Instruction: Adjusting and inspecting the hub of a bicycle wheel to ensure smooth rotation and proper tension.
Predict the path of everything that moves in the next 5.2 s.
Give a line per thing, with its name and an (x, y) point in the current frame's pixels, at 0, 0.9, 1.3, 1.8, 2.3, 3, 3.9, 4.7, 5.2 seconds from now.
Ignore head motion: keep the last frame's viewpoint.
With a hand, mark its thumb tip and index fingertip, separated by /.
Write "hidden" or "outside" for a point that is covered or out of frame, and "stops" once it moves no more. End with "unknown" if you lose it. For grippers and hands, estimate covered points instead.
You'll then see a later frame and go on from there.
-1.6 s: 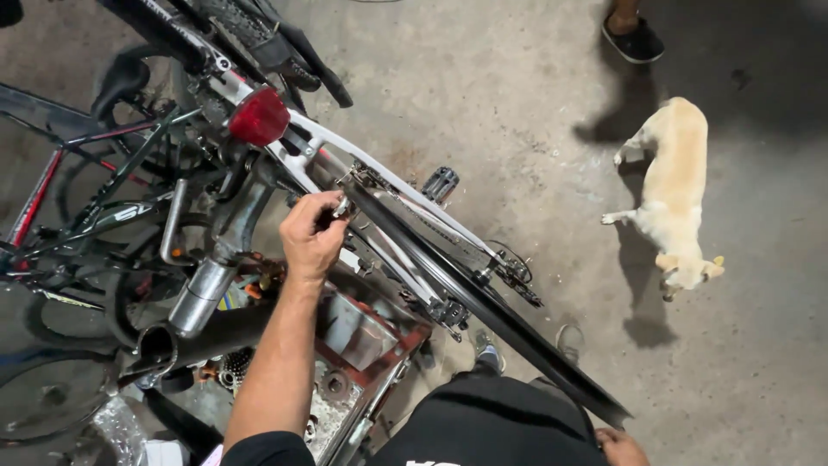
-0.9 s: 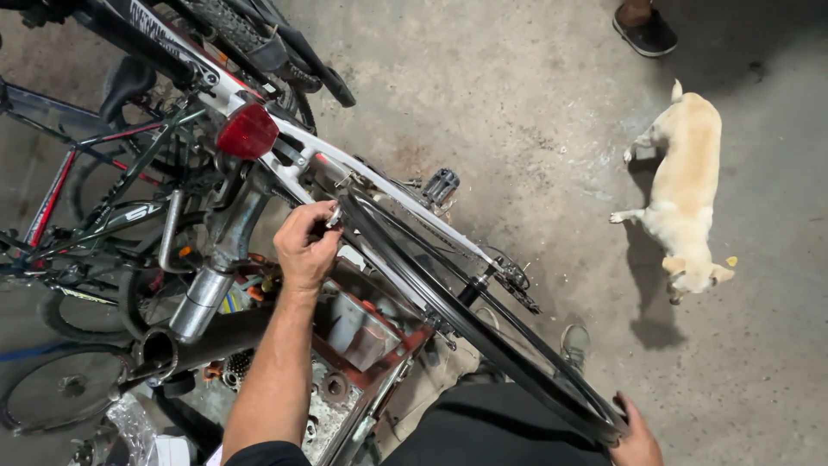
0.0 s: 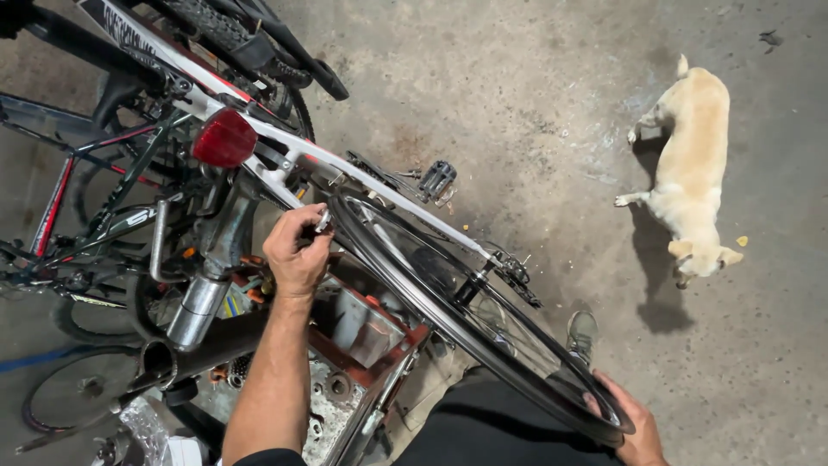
black spoked bicycle wheel: (474, 306) (473, 304) (473, 303) (473, 303) (474, 304) (474, 305) (474, 305) (503, 263) (427, 346)
round metal spoke wrench: (323, 220) (321, 220) (322, 219) (323, 219) (322, 220) (322, 220) (324, 222) (314, 244) (391, 316)
left hand: (323, 228)/(322, 219) (323, 224)/(320, 219) (324, 222)/(321, 219) (323, 228)/(320, 219) (323, 227)/(321, 220) (326, 224)/(321, 220) (324, 226)/(321, 220) (331, 239)/(323, 250) (408, 324)/(394, 317)
right hand: (587, 398)/(593, 376) (588, 402)/(591, 375) (595, 412)/(597, 380) (618, 450)/(609, 387) (612, 439)/(606, 391) (614, 438)/(605, 393) (618, 440)/(608, 389) (646, 402)/(620, 367) (452, 323)/(432, 266)

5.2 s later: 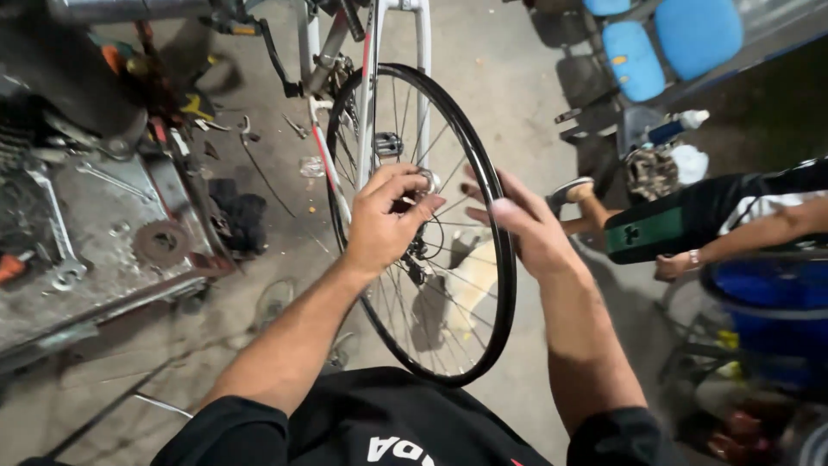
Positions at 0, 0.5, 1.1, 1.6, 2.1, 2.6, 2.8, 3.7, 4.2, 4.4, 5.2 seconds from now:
black spoked bicycle wheel: (417, 230) (401, 223) (407, 220) (417, 225) (423, 218) (416, 224) (413, 223) (417, 230) (419, 238) (416, 234) (413, 233)
round metal spoke wrench: (426, 183) (449, 213) (470, 214) (473, 213) (481, 229) (485, 226) (482, 223) (457, 170) (465, 193) (476, 215) (478, 228)
left hand: (439, 197)/(424, 185) (462, 221)/(449, 216) (484, 229)/(467, 211) (479, 234)/(468, 232) (489, 211)/(494, 208) (486, 234)/(485, 210) (481, 224)/(488, 207) (470, 190)/(454, 160) (472, 219)/(463, 214) (467, 216)/(473, 202) (486, 234)/(490, 217)
right hand: (483, 216)/(477, 172) (478, 243)/(472, 210) (482, 250)/(488, 224) (479, 258)/(503, 198) (480, 254)/(499, 218) (482, 255)/(503, 215) (482, 255)/(503, 219) (480, 273)/(495, 235) (473, 287)/(500, 220) (472, 265)/(501, 200) (480, 263)/(504, 214)

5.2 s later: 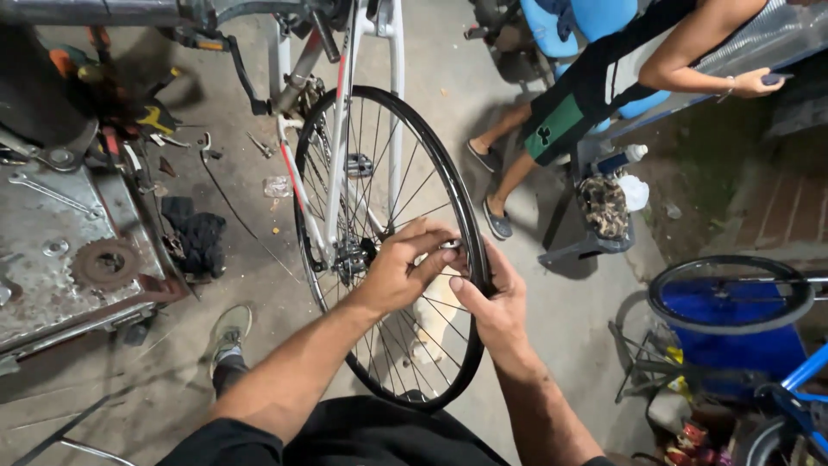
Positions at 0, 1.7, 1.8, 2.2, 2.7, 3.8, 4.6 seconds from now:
black spoked bicycle wheel: (386, 251) hidden (435, 266) (410, 251) (400, 245) (392, 250) (401, 246)
round metal spoke wrench: (452, 246) (392, 217) (419, 229) (439, 210) (448, 223) (465, 241) (461, 251)
left hand: (459, 252)/(463, 235) (389, 237)/(382, 205) (423, 246)/(414, 219) (453, 231)/(433, 198) (463, 241)/(451, 215) (464, 260)/(471, 236) (459, 241)/(461, 232)

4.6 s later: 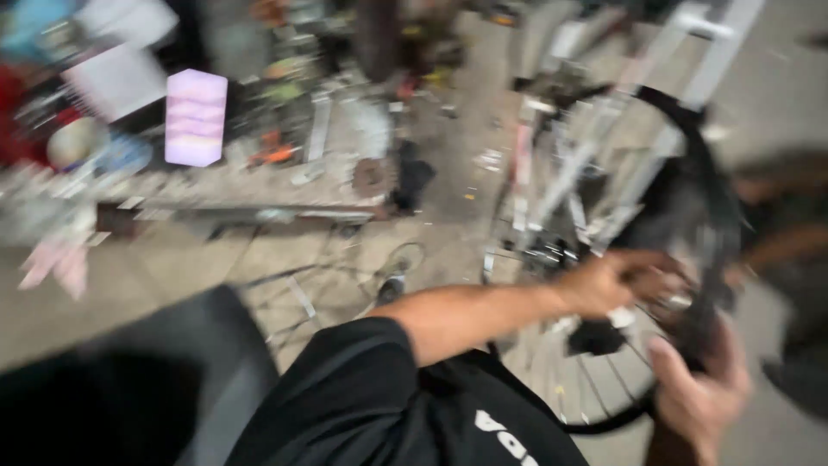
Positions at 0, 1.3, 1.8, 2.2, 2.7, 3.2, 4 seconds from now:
black spoked bicycle wheel: (602, 259) (696, 311) (539, 261) (506, 248) (537, 260) (474, 249) (510, 254)
round metal spoke wrench: (673, 295) (634, 244) (656, 92) stops
left hand: (677, 284)/(684, 276) (621, 254)/(632, 248) (642, 90)/(662, 88) (635, 91)/(662, 84) (643, 88)/(663, 84) stops
right hand: (653, 337)/(693, 303) (672, 351)/(720, 324) (516, 416)/(540, 386) (489, 405)/(509, 379) (526, 419)/(532, 391) (464, 403)/(485, 399) (503, 405)/(513, 385)

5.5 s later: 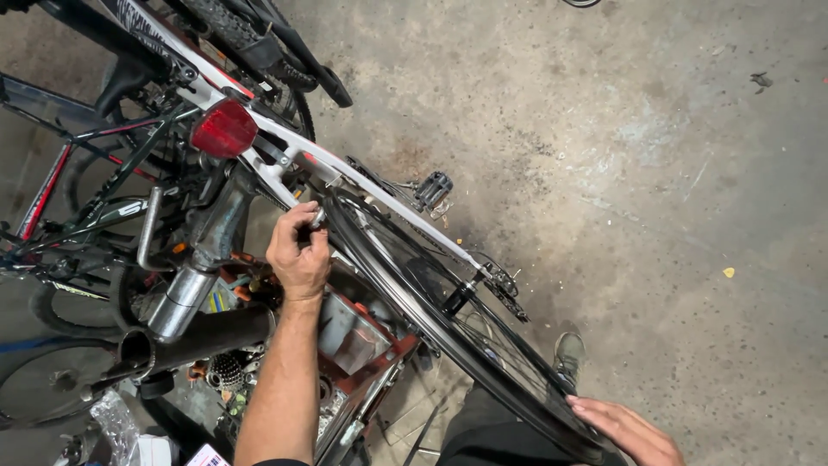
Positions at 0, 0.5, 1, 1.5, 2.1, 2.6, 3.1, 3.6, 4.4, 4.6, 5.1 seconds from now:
black spoked bicycle wheel: (462, 317) (461, 317) (462, 318) (461, 318) (463, 317) (470, 314) (476, 291) (399, 344) (411, 329) (406, 332) (399, 339)
round metal spoke wrench: (318, 216) (318, 217) (320, 216) (319, 216) (320, 215) (322, 218) (336, 276) (398, 319) (424, 319) (435, 317) (416, 320)
left hand: (312, 224)/(313, 219) (313, 223)/(312, 218) (314, 223)/(313, 218) (314, 223)/(312, 218) (314, 224)/(314, 219) (317, 224)/(315, 218) (335, 276)/(346, 270) (416, 323)/(387, 319) (442, 327)/(412, 316) (434, 320)/(430, 318) (420, 334)/(417, 319)
right hand: outside/(568, 410) outside/(572, 410) outside/(586, 418) outside/(572, 423) (597, 458)/(588, 410) (601, 442)/(589, 404) (597, 324)/(589, 300) (439, 347)/(419, 291) (471, 339)/(454, 292) (466, 342)/(442, 282) (455, 348)/(431, 273)

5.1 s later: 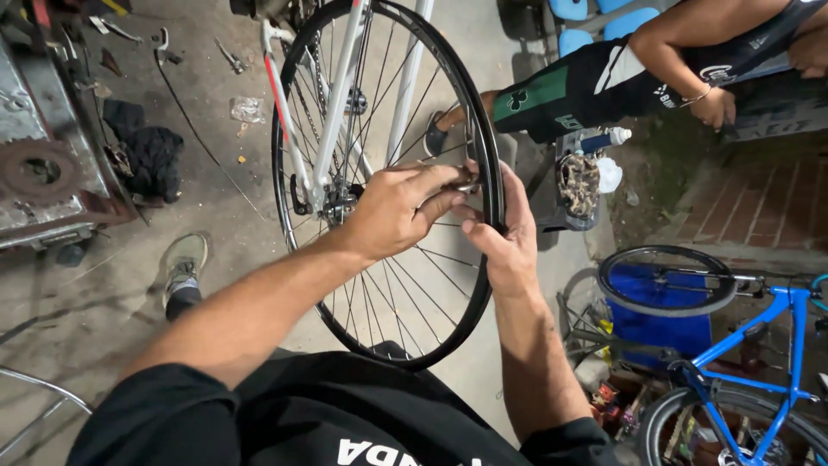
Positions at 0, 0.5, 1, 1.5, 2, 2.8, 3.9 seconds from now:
black spoked bicycle wheel: (375, 189) (378, 191) (377, 190) (389, 198) (397, 198) (395, 200) (429, 222)
round metal spoke wrench: (466, 184) (470, 190) (467, 197) (453, 186) (456, 139) (461, 190) (455, 218)
left hand: (459, 197)/(464, 184) (476, 188)/(483, 176) (480, 190)/(481, 198) (459, 204)/(456, 183) (466, 157)/(457, 136) (470, 174)/(465, 167) (473, 242)/(464, 236)
right hand: (460, 227)/(489, 162) (467, 220)/(494, 179) (472, 226)/(500, 191) (469, 241)/(484, 200) (465, 249)/(478, 208) (460, 240)/(487, 184) (458, 253)/(495, 197)

